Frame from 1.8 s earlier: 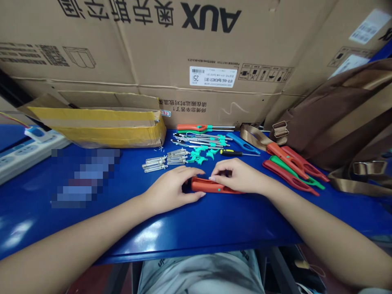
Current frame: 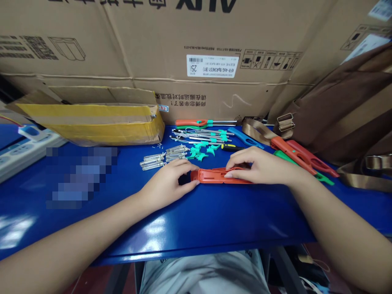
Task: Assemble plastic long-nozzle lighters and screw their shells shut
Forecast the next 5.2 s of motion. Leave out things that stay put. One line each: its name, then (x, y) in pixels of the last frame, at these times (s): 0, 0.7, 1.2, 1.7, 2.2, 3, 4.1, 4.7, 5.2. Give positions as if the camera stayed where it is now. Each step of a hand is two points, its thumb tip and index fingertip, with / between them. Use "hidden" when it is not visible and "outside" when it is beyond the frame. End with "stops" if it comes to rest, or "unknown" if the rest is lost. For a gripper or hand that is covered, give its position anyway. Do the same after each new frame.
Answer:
orange lighter shell half: (220, 180) (219, 194) (219, 194) (219, 194) (218, 196) (209, 174) (205, 176) stops
orange lighter shell half: (219, 172) (213, 175) (211, 162) stops
metal nozzle tube with teal collar and wires: hidden hidden hidden hidden (205, 136) (221, 179) (215, 186) (221, 183) (213, 188)
left hand: (198, 180)/(202, 173) (202, 187)/(209, 179) (198, 195)/(208, 193) (196, 195)/(208, 193) (202, 211)/(205, 195) (199, 186)/(199, 178) (204, 197)/(206, 185) (201, 188)/(202, 187) (206, 193)/(206, 188)
right hand: (227, 177)/(228, 179) (226, 152)/(221, 148) (219, 147)/(214, 145) (215, 145)/(215, 147) (224, 138)/(227, 140) (243, 178)/(247, 175) (223, 190)/(225, 186) (237, 187)/(241, 184) (218, 192)/(216, 192)

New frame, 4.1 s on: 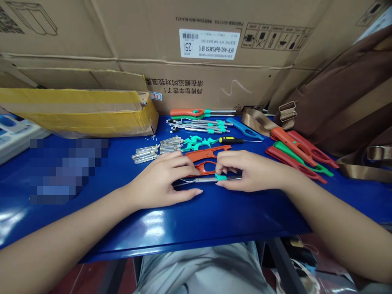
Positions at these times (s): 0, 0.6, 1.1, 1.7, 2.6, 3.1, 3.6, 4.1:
orange lighter shell half: (201, 169) (202, 169) (201, 169) (199, 170) (198, 170) (197, 172) (196, 175) (196, 176)
metal nozzle tube with teal collar and wires: (212, 179) (218, 176) (210, 181) (232, 166) (229, 169) (227, 170) (224, 172) (224, 172)
left hand: (200, 191)/(202, 178) (197, 182)/(198, 180) (202, 186)/(202, 181) (192, 173)/(198, 161) (193, 176)/(198, 165) (194, 176)/(199, 167) (194, 181)/(201, 171) (195, 181)/(201, 172)
right hand: (220, 183)/(222, 179) (234, 180)/(239, 177) (214, 185)/(212, 185) (239, 171)/(241, 169) (233, 170)/(233, 171) (226, 169)/(226, 170) (224, 172)/(226, 172) (223, 175)/(220, 176)

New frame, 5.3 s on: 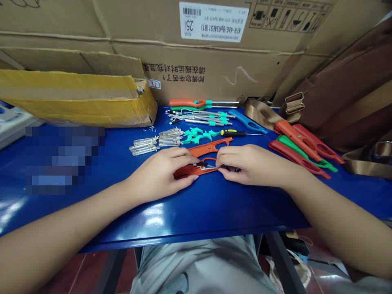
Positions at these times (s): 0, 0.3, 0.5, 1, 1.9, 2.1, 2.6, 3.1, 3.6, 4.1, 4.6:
metal nozzle tube with teal collar and wires: (223, 167) (224, 167) (227, 167) (237, 163) (231, 164) (230, 165) (230, 165) (225, 169) (225, 168) (225, 169) (220, 170)
right hand: (223, 170)/(222, 174) (225, 168)/(222, 171) (230, 170)/(226, 173) (240, 167)/(233, 164) (236, 162)/(236, 166) (236, 163)/(237, 167) (234, 166)/(235, 168) (223, 170)/(231, 169) (224, 172)/(219, 172) (219, 174)/(220, 172) (218, 173)/(218, 173)

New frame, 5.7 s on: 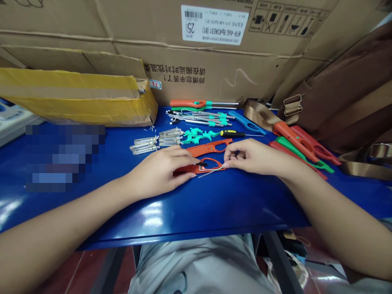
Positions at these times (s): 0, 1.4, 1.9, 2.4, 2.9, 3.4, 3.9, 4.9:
metal nozzle tube with teal collar and wires: (224, 167) (235, 170) stops
teal plastic trigger: hidden (201, 135) (202, 153) (200, 160) (210, 165) (210, 168) (209, 167) (206, 167)
left hand: (194, 173)/(202, 166) (193, 179)/(202, 168) (198, 167)/(201, 153) (198, 168)/(195, 173) (195, 169)/(200, 162) (196, 170)/(200, 168) stops
right hand: (221, 166)/(228, 165) (200, 138)/(200, 138) (204, 155)/(211, 156) (206, 165)/(210, 167) (220, 168)/(223, 170) (221, 172)/(221, 176) (218, 169)/(221, 172) (215, 170)/(217, 174)

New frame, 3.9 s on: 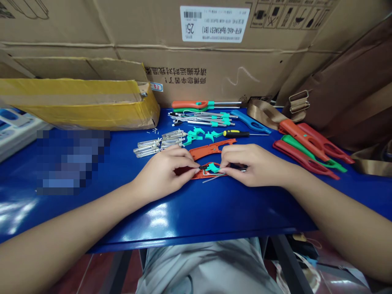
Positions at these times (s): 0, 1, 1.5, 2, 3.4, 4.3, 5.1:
left hand: (199, 171)/(202, 170) (199, 170)/(202, 171) (200, 171)/(202, 171) (201, 171)/(203, 171) (200, 182)/(204, 175) (197, 179)/(204, 172) (197, 179)/(203, 174)
right hand: (222, 170)/(226, 173) (220, 172)/(221, 176) (220, 169)/(221, 174) (221, 170)/(222, 174) (225, 173)/(224, 179) (224, 163)/(229, 166) (226, 175)/(224, 175)

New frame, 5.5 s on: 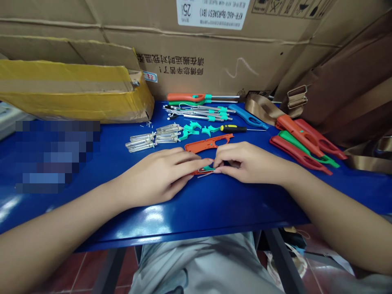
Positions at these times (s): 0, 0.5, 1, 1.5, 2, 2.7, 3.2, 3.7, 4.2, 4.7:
metal nozzle tube with teal collar and wires: (225, 169) (227, 169) (219, 170) (219, 171) (216, 171) (216, 172) (216, 172) (216, 172) (215, 172) (218, 170)
left hand: (192, 175)/(212, 164) (190, 176)/(206, 174) (191, 176)/(207, 173) (192, 177)/(208, 172) (190, 174)/(207, 174) (194, 176)/(208, 172) (195, 176)/(207, 174) (194, 176)/(208, 173) (196, 176)/(208, 172) (198, 177)/(205, 173)
right hand: (219, 170)/(217, 172) (218, 175)/(213, 174) (217, 166)/(216, 167) (220, 169)/(218, 165) (221, 171)/(216, 172) (217, 169)/(218, 174) (218, 169)/(218, 176) (217, 170)/(216, 176) (215, 167)/(217, 173) (211, 163)/(219, 168)

